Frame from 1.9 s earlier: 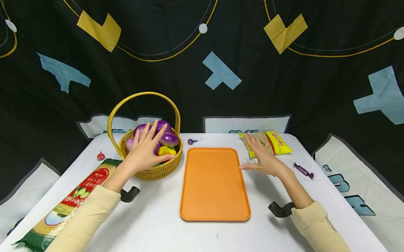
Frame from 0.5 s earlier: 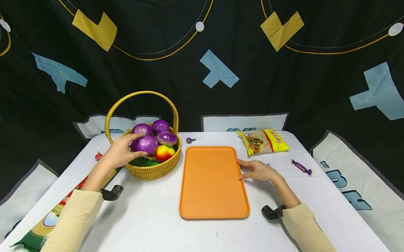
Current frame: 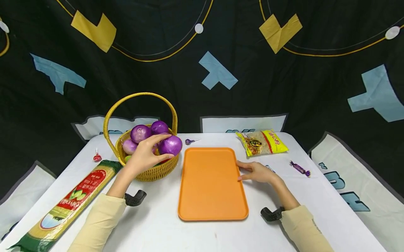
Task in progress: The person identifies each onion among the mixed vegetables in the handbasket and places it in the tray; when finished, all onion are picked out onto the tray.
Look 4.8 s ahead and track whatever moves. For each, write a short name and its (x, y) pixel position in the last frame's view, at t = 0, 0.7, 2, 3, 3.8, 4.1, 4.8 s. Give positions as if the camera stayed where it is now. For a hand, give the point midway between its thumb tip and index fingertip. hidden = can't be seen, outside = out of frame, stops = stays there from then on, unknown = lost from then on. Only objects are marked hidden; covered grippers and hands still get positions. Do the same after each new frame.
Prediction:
purple onion: (170, 146) (197, 156) stops
purple onion: (166, 140) (166, 140) (166, 140) (167, 139) (168, 135) (182, 136) (218, 147)
left hand: (167, 146) (196, 153) (169, 142) (164, 136) (166, 135) (179, 137) (215, 148)

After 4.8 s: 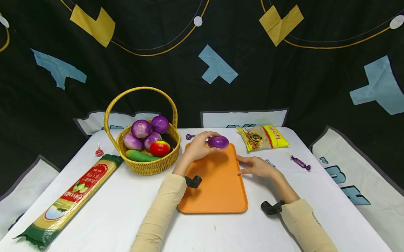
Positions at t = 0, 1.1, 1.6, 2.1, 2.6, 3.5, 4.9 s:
purple onion: (141, 129) (141, 129) (141, 129) (141, 129) (141, 129) (150, 127) (197, 164)
left hand: (215, 143) (210, 134) (171, 121) (143, 124) (139, 125) (149, 125) (195, 164)

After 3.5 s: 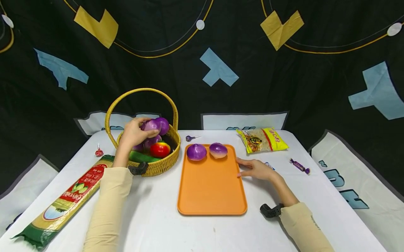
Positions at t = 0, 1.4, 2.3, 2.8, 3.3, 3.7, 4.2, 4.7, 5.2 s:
purple onion: (151, 128) (198, 166) stops
purple onion: (162, 126) (162, 126) (162, 126) (162, 126) (162, 126) (162, 126) (161, 126) (162, 123) (170, 129)
left hand: (150, 126) (195, 165) (195, 162) (167, 140) (147, 126) (156, 121) (160, 123) (160, 119) (168, 123)

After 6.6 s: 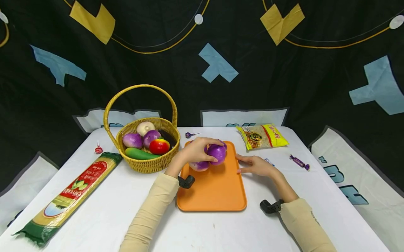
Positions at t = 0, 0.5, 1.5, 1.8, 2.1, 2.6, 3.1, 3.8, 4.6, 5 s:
purple onion: (216, 153) (218, 161) (227, 164) stops
purple onion: (133, 141) (133, 141) (133, 141) (133, 141) (133, 141) (133, 141) (135, 141) (134, 140) (151, 136) (184, 159)
left hand: (216, 153) (218, 157) (194, 136) (170, 129) (145, 124) (136, 129) (137, 131) (135, 137) (151, 134) (182, 157)

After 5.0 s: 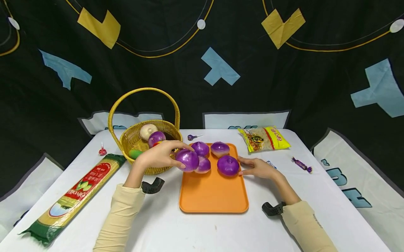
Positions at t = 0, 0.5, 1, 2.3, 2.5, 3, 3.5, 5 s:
purple onion: (187, 160) (196, 179) (194, 179) (192, 182) stops
purple onion: (157, 139) (157, 139) (157, 139) (157, 139) (157, 139) (157, 139) (158, 138) (160, 128)
left hand: (184, 159) (194, 175) (191, 177) (159, 135) (154, 132) (152, 134) (157, 136) (158, 125)

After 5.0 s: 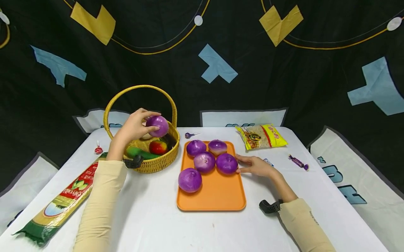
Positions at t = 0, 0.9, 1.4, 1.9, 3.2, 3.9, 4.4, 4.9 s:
purple onion: (157, 126) (200, 159) (210, 172) (212, 176) stops
white onion: (146, 134) (146, 134) (146, 134) (146, 134) (146, 134) (147, 131) (149, 133) (151, 127)
left hand: (155, 123) (198, 155) (211, 169) (212, 172) (157, 122) (145, 124) (146, 127) (148, 123)

